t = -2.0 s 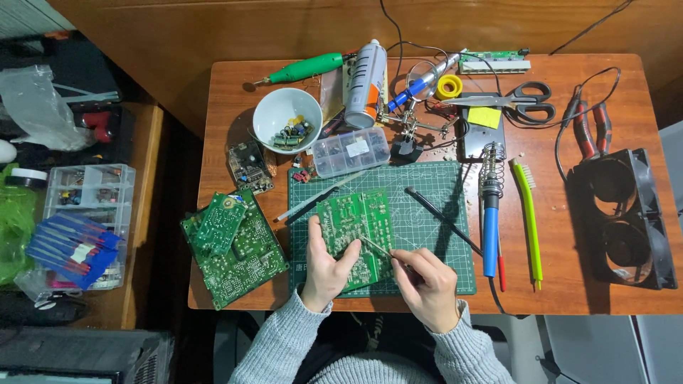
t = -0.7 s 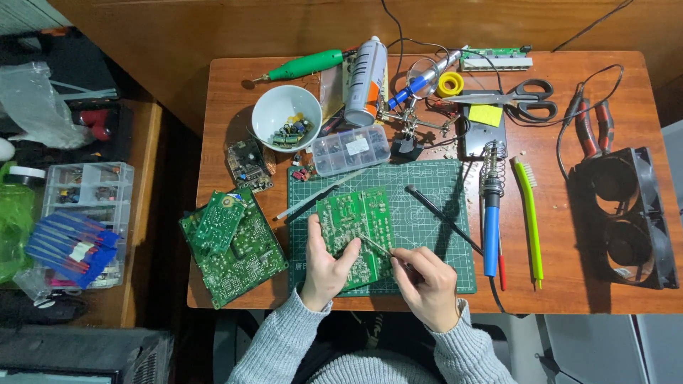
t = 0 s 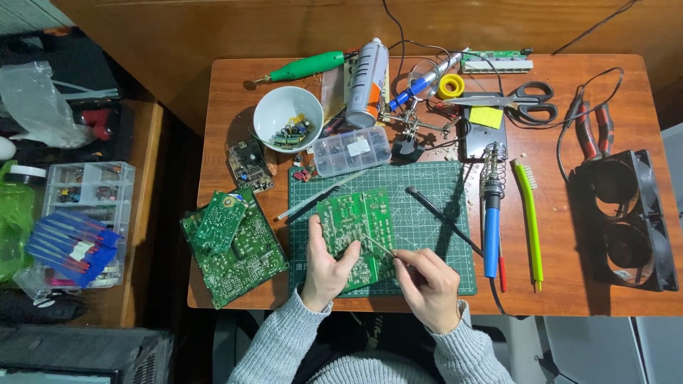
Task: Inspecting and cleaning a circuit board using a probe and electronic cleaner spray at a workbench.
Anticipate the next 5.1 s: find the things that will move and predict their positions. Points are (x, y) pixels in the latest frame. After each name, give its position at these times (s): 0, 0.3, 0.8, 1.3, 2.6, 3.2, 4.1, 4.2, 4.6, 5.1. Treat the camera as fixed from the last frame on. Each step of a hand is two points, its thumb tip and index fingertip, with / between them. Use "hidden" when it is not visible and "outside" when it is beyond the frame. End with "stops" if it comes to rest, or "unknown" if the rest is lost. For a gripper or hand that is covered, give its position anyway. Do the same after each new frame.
metal probe with red handle: (396, 256) (399, 258) (401, 261) (397, 261) (395, 261) (397, 263) (410, 258) (410, 259) (404, 259) (405, 256)
right hand: (398, 261)/(394, 254) (400, 259)/(396, 254) (400, 260)/(396, 255) (399, 262)/(395, 256) (397, 262)/(394, 256) (399, 262)/(395, 257) (413, 259)/(408, 248) (412, 262)/(406, 251) (408, 261)/(403, 249) (407, 258)/(404, 247)

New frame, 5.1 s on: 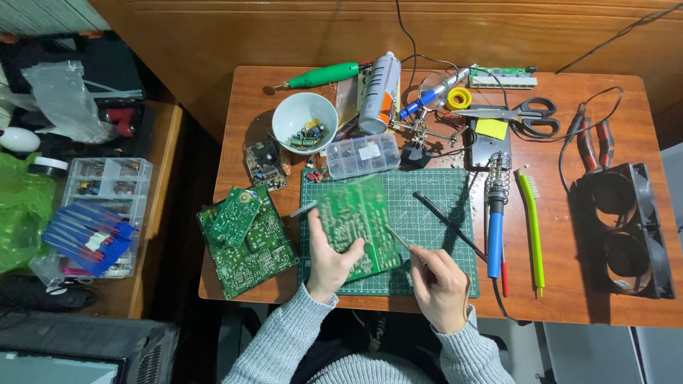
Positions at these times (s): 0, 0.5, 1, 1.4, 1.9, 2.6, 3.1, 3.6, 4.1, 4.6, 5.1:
green circuit board: (357, 227) (344, 222) (347, 226) (348, 228) (349, 227) (368, 217) (369, 213) stops
metal probe with red handle: (413, 252) (417, 228) (411, 206) stops
thin black brush: (450, 226) (450, 226) (450, 226) (438, 219) (435, 229) (421, 220) (407, 232) (416, 251) (410, 231) (420, 251) (423, 243)
left hand: (360, 239)/(333, 206) (352, 231)/(304, 206) (346, 231)/(302, 211) (337, 226)/(304, 210) (336, 227)/(308, 208) (347, 207)/(323, 191) (349, 197)/(326, 184) (348, 192)/(331, 180) stops
right hand: (413, 258)/(411, 247) (422, 232)/(413, 221) (448, 228)/(446, 207) (454, 242)/(455, 228) (446, 254)/(457, 258) (392, 296)/(405, 222) (429, 245)/(402, 237) (429, 244)/(407, 257) (410, 232)/(398, 228) (422, 235)/(410, 261) (424, 238)/(407, 247)

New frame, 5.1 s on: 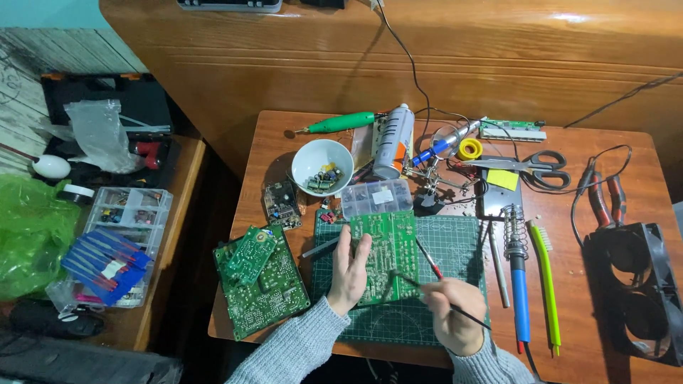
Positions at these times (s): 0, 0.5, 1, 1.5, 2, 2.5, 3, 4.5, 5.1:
green circuit board: (383, 257) (379, 258) (368, 246) (364, 243) (365, 244) (368, 244) (371, 251) stops
thin black brush: (438, 299) (429, 260) hidden hidden hidden hidden hidden (426, 274) (426, 274)
cleaner spray can: (394, 143) (394, 143) (394, 150) (395, 140) (393, 142) (397, 158) (407, 217) (447, 309) (444, 309)
left hand: (364, 238)/(345, 223) (355, 238)/(336, 224) (349, 232)/(326, 230) (345, 227)/(324, 228) (348, 229)/(327, 227) (350, 231)/(328, 226) (358, 236)/(345, 212) (348, 238)/(335, 222) (352, 240)/(337, 224)
right hand: (439, 292)/(421, 299) (438, 274)/(428, 260) (371, 178)/(394, 158) (361, 176)/(385, 142) (357, 170)/(371, 148) (380, 188)/(391, 166) (426, 248)/(433, 232) (431, 326)/(429, 301) (419, 312)/(469, 283)

